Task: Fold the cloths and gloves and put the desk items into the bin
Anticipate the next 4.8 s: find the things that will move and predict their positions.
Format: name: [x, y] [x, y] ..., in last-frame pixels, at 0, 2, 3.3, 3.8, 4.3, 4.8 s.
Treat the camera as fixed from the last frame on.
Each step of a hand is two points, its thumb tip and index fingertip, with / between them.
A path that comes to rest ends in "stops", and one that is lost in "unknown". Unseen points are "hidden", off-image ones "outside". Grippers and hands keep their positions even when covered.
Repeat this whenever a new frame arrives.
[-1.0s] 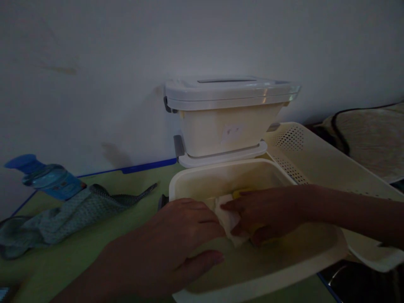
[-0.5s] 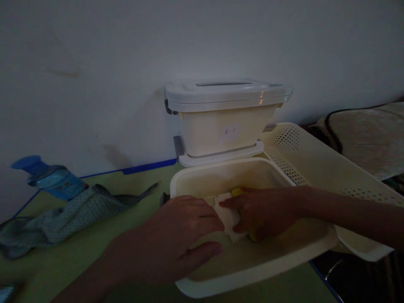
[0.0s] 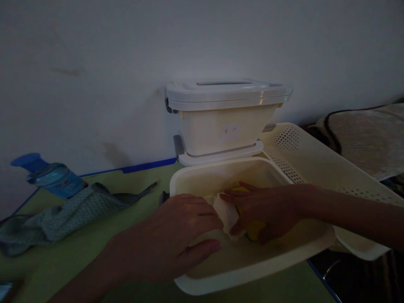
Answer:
grey-green cleaning cloth: [73, 213] [73, 213] [88, 208] [133, 228] [108, 238] [123, 231]
folded white glove: [228, 215] [215, 224] stops
left hand: [220, 241]/[225, 231] [217, 232]/[222, 222] [112, 231]/[117, 213] [112, 265]/[108, 266] unknown

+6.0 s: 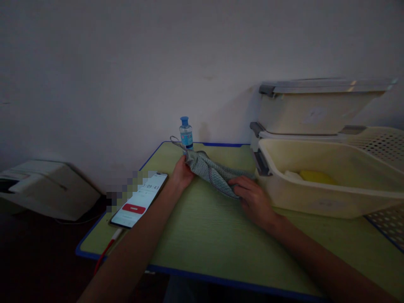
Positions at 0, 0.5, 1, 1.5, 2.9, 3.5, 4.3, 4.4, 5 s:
grey-green cleaning cloth: [215, 174] [214, 176] [217, 176] [225, 177] [228, 193] [209, 151] [198, 212] [199, 210] [204, 209]
left hand: [189, 154]/[194, 153] [184, 155]/[191, 153] [190, 156]/[193, 163] [216, 176]/[213, 173] [156, 126]/[151, 136] [147, 120]/[144, 125] [186, 171]/[179, 151] [187, 173]/[177, 150] [204, 196]/[203, 179]
right hand: [245, 195]/[229, 198] [244, 199]/[232, 203] [227, 201]/[226, 191] [236, 194]/[222, 184] [304, 145]/[307, 161] [271, 137]/[280, 157] [239, 182]/[231, 171] [236, 182]/[227, 171] [204, 195]/[206, 180]

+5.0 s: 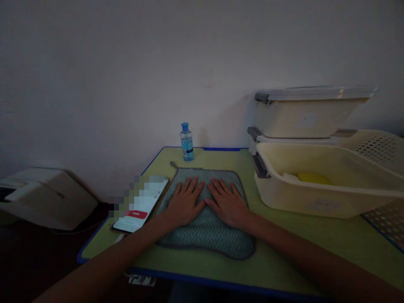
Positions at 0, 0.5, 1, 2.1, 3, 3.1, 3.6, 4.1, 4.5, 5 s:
grey-green cleaning cloth: [205, 212] [215, 206] [215, 204] [214, 200] [214, 200] [214, 200] [214, 200] [218, 195] [220, 197] [230, 237]
left hand: [205, 200]/[204, 183] [217, 191]/[211, 177] [215, 191]/[206, 176] unknown
right hand: [205, 199]/[207, 184] [217, 191]/[219, 178] [218, 192]/[220, 178] [217, 192]/[214, 180] [221, 236]/[209, 208] [223, 246]/[206, 220] [239, 248]/[220, 243] [235, 214]/[235, 220] [239, 229]/[237, 234] [259, 264]/[252, 262]

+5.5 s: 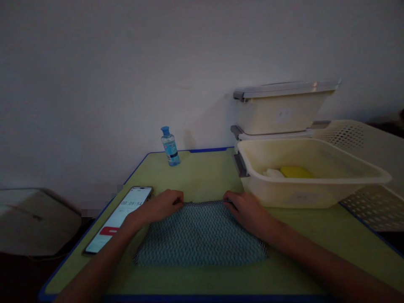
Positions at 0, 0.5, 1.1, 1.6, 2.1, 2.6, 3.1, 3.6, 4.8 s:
grey-green cleaning cloth: [202, 234] [200, 233] [199, 234] [201, 231] [202, 231] [202, 232] [197, 224] [196, 228] [197, 230]
left hand: [180, 204]/[178, 209] [179, 203]/[178, 206] [179, 201]/[177, 203] [182, 200]/[182, 202] [182, 199]/[182, 202] [183, 197]/[179, 197] [190, 195]/[194, 194] [210, 213]/[212, 213] [211, 213]/[214, 215]
right hand: [227, 202]/[225, 207] [228, 201]/[226, 205] [228, 203]/[223, 202] [227, 203]/[226, 205] [226, 204]/[225, 203] [228, 205]/[226, 206] [222, 204]/[219, 205] [216, 212]/[214, 215] [217, 212]/[217, 217]

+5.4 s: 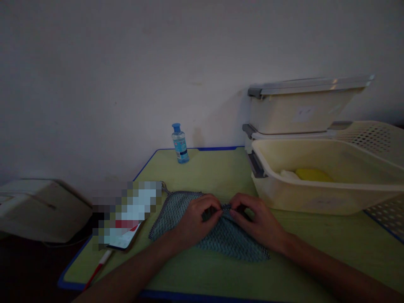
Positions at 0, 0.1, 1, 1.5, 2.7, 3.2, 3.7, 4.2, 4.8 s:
grey-green cleaning cloth: [215, 230] [215, 230] [215, 231] [215, 231] [208, 222] [208, 220] [208, 220] [214, 219] [214, 220]
left hand: [221, 210]/[221, 215] [220, 210]/[220, 214] [218, 211]/[221, 212] [222, 210]/[224, 214] [176, 194]/[177, 195] [172, 190]/[174, 193] [173, 190]/[176, 190] [204, 196]/[207, 195] [209, 204]/[210, 196]
right hand: [231, 210]/[233, 215] [231, 210]/[233, 216] [232, 207]/[239, 217] [231, 210]/[235, 215] [250, 202]/[239, 200] [250, 201]/[241, 200] [251, 201]/[241, 200] [235, 198]/[228, 200] [229, 199]/[228, 198]

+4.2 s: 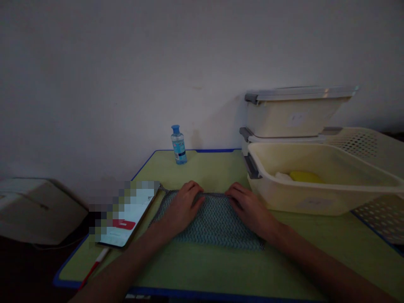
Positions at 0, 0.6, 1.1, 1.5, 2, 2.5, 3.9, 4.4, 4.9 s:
grey-green cleaning cloth: [210, 219] [210, 220] [210, 220] [209, 223] [212, 222] [212, 219] [207, 210] [212, 210] [212, 210]
left hand: [201, 196]/[204, 195] [206, 204]/[207, 196] [206, 205]/[207, 196] [208, 204]/[212, 195] [210, 200]/[208, 197] [207, 194]/[208, 195] [209, 187]/[210, 185] [209, 186]/[211, 184] [215, 217]/[214, 196]
right hand: [231, 199]/[224, 200] [226, 199]/[224, 199] [218, 199]/[220, 197] [217, 199]/[218, 199] [224, 201]/[226, 201] [224, 198]/[224, 197] [215, 208]/[215, 189] [219, 206]/[220, 189] [219, 206]/[220, 189]

